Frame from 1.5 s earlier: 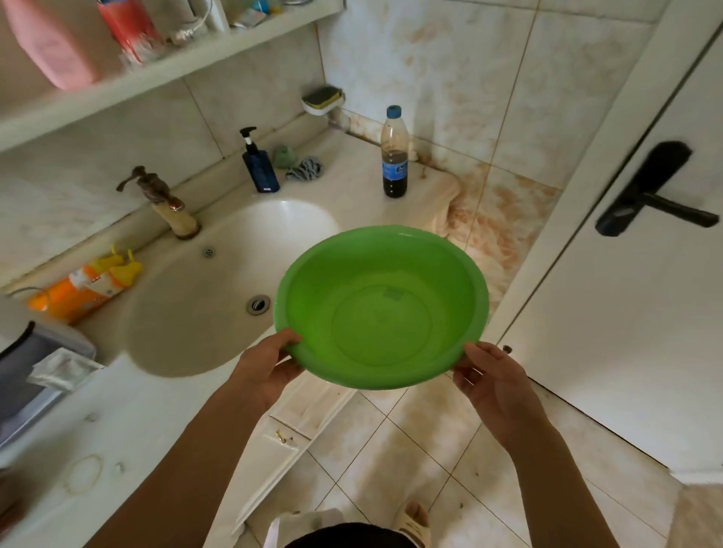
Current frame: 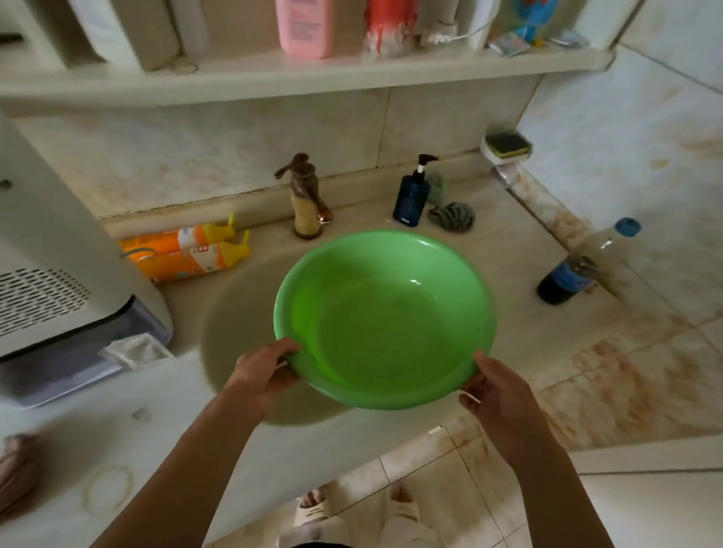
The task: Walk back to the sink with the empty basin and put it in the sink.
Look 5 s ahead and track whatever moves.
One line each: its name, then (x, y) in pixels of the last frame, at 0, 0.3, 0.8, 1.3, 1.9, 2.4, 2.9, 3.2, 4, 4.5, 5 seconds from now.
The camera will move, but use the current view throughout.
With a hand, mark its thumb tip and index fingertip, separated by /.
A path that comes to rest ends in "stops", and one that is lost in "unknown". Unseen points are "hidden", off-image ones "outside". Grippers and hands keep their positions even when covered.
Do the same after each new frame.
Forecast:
green plastic basin: (384, 320) (354, 308) (350, 305) (347, 318) (350, 329) (346, 314) (340, 320) (340, 321) (347, 330) (348, 320) (348, 322)
left hand: (301, 346)/(298, 348) (279, 354)/(277, 353) (286, 359)/(272, 351) (291, 372)/(273, 376) (285, 375)/(279, 378) (273, 373)/(254, 354) (270, 362)/(262, 343) (268, 367)/(255, 342) (274, 367)/(272, 359) (273, 366)/(266, 348) (275, 368)/(268, 352)
right hand: (477, 356)/(471, 374) (443, 323)/(443, 337) (429, 299)/(431, 303) (420, 313)/(421, 309) (419, 314)/(420, 312) (421, 317)/(426, 299) (412, 311)/(420, 297) (411, 315)/(418, 302) (416, 322)/(416, 315) (421, 320)/(423, 303) (421, 320)/(422, 305)

